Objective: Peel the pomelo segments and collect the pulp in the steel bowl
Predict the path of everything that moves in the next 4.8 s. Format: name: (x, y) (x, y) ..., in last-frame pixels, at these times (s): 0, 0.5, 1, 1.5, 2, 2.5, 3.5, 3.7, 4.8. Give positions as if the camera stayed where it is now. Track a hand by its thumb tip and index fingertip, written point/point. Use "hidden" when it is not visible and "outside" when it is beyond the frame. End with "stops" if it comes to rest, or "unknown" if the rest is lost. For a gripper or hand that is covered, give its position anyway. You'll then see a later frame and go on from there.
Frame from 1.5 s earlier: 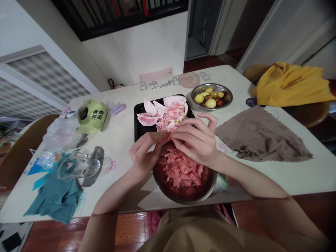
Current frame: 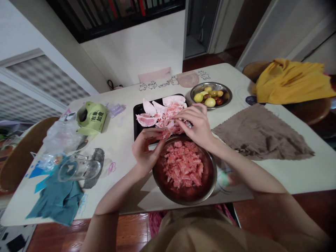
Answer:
small pink pomelo pulp chunk: (165, 135) (168, 137) (170, 140) (165, 141) (169, 142) (165, 139) (169, 140) (169, 141) (164, 141)
left hand: (166, 139)/(160, 138) (167, 141)/(164, 141) (169, 145)/(169, 147) (164, 144)/(162, 146) (168, 146)/(168, 151) (164, 142)/(166, 145) (167, 146)/(169, 145) (167, 146)/(170, 146) (164, 144)/(165, 139)
right hand: (178, 120)/(174, 121) (175, 132)/(174, 135) (176, 136)/(177, 138) (176, 139)/(176, 138) (175, 138)/(175, 139) (172, 142)/(171, 144) (175, 139)/(175, 140) (175, 140)/(174, 141) (176, 143)/(176, 144)

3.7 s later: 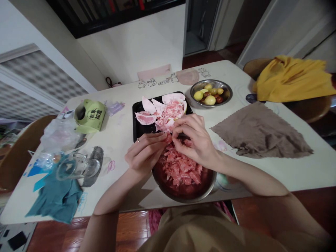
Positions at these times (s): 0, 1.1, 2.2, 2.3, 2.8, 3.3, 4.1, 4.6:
small pink pomelo pulp chunk: (169, 139) (164, 139) (165, 132) (165, 132) (167, 134) (167, 131) (170, 139) (170, 141)
left hand: (167, 144)/(170, 144) (164, 143)/(165, 137) (166, 137)/(163, 130) (167, 137)/(164, 130) (170, 138)/(167, 132) (169, 137)/(165, 131) (167, 141)/(164, 138) (163, 142)/(162, 139)
right hand: (175, 138)/(174, 139) (176, 141)/(175, 142) (181, 115)/(173, 116) (182, 115)/(173, 114) (178, 115)/(176, 116) (173, 124)/(168, 123) (170, 142)/(164, 135) (170, 142)/(165, 138)

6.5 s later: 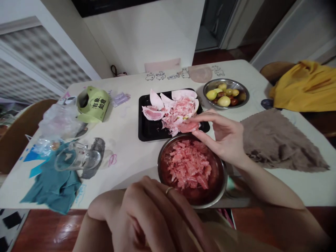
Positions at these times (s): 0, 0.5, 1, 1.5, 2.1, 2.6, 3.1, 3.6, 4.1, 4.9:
small pink pomelo pulp chunk: (188, 127) (183, 139) (184, 142) (183, 144) (184, 144) (185, 144) (184, 144) (186, 145) (181, 143) (188, 144)
left hand: (167, 199)/(167, 170) (180, 142)/(186, 135) (179, 145)/(188, 136) (181, 145)/(188, 140) (181, 145)/(186, 141) (178, 144)/(187, 141) (177, 145)/(185, 142) (178, 146)/(191, 145) (180, 142)/(184, 140) (180, 149)/(192, 148)
right hand: (192, 133)/(192, 121) (187, 143)/(189, 134) (189, 140)/(188, 143) (191, 143)/(190, 147) (191, 144)/(192, 148) (195, 140)/(195, 144) (191, 144)/(194, 147) (192, 143)/(194, 146) (193, 143)/(194, 144) (193, 140)/(194, 145)

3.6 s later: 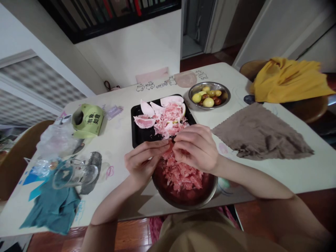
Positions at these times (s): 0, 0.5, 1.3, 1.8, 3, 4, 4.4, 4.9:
small pink pomelo pulp chunk: (169, 148) (163, 147) (170, 147) (171, 148) (162, 143) (174, 157) hidden hidden
left hand: (164, 150)/(171, 148) (164, 146)/(166, 144) (164, 152)/(171, 150) (165, 154)/(172, 149) (162, 145)/(157, 143) (176, 161)/(176, 160) (173, 165)/(177, 163) (164, 139)/(166, 133)
right hand: (173, 146)/(174, 149) (174, 146)/(174, 146) (175, 143)/(175, 148) (174, 145)/(175, 148) (177, 138)/(178, 142) (183, 116)/(177, 119) (182, 118)/(177, 121) (180, 120)/(178, 122)

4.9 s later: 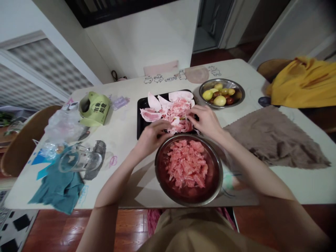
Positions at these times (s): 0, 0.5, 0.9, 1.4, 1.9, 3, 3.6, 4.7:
pomelo segment with white pith: (151, 115) (152, 116) (154, 119) (158, 115) (171, 108) (168, 103) (179, 104) (181, 108)
left hand: (170, 134)/(173, 128) (148, 120)/(144, 107) (153, 122)/(151, 115) (154, 117)/(154, 114) (171, 118)/(164, 98) (161, 110)/(162, 94) (171, 114)/(173, 93) (181, 120)/(180, 90)
right hand: (188, 116)/(186, 118) (189, 116)/(186, 117) (188, 117)/(185, 118) (183, 119)/(182, 119) (178, 113)/(176, 102) (174, 111)/(170, 92) (180, 106)/(175, 93) (179, 110)/(178, 98)

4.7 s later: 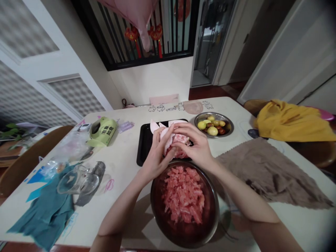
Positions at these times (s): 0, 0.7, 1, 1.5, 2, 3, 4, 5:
pomelo segment with white pith: (174, 139) (169, 156) (171, 158) (168, 156) (165, 154) (165, 156) (173, 159) (171, 160)
left hand: (175, 148)/(174, 126) (167, 162)/(161, 142) (167, 163)/(163, 143) (167, 160)/(161, 142) (161, 152)/(157, 137) (163, 154)/(159, 136) (168, 157)/(166, 140) (167, 161)/(168, 145)
right hand: (173, 140)/(172, 131) (177, 171)/(175, 158) (176, 172)/(176, 161) (178, 161)/(175, 160) (182, 148)/(181, 150) (173, 162)/(171, 152) (179, 156)/(174, 155) (181, 162)/(173, 161)

